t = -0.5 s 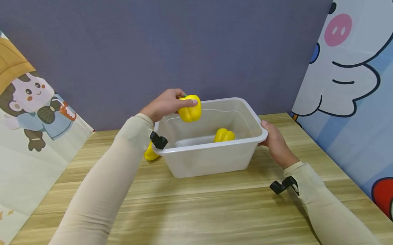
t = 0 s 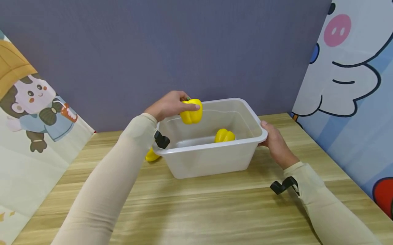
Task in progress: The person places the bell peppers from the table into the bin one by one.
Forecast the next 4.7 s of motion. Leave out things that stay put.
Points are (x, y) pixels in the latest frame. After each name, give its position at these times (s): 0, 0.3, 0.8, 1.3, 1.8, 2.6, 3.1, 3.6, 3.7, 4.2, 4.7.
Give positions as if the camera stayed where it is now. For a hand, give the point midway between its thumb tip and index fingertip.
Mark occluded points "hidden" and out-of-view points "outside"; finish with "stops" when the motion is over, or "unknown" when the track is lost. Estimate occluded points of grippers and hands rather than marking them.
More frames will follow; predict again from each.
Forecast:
yellow bell pepper: (192, 112) (193, 112) (195, 113) (196, 113) (193, 141) stops
left hand: (195, 107) (197, 106) (199, 107) (201, 107) (201, 103) (195, 104) (184, 105) (168, 107) (166, 108) (155, 111) (151, 113)

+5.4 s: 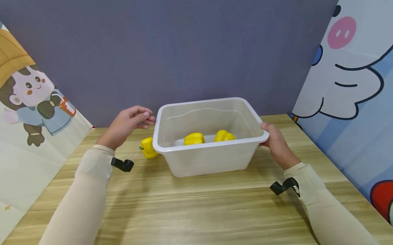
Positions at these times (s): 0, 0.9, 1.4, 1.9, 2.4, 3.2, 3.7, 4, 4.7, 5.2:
left hand: (151, 113) (149, 123) (148, 126) (147, 128) (147, 129) (147, 128) (146, 128) (146, 129) (142, 133) (145, 137)

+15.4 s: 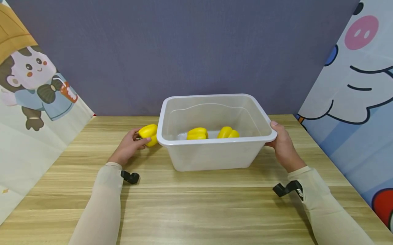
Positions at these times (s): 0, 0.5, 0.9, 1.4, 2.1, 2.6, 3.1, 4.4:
yellow bell pepper: (149, 135) (147, 133) (146, 132) (145, 130) (144, 130) (140, 129) (139, 128) (137, 125)
left hand: (147, 133) (145, 132) (144, 130) (143, 130) (142, 128) (139, 127) (138, 126) (135, 122)

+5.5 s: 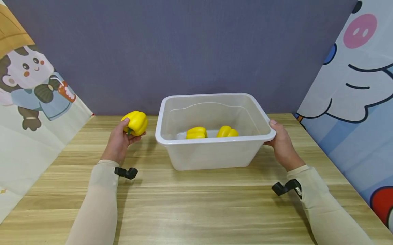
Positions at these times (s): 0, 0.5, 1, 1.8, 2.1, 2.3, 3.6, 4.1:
yellow bell pepper: (135, 123) (137, 121) (139, 118) (140, 115) (140, 115) (140, 114) (144, 112) (145, 111)
left hand: (132, 118) (136, 116) (136, 113) (137, 110) (137, 109) (137, 109) (141, 106) (142, 105)

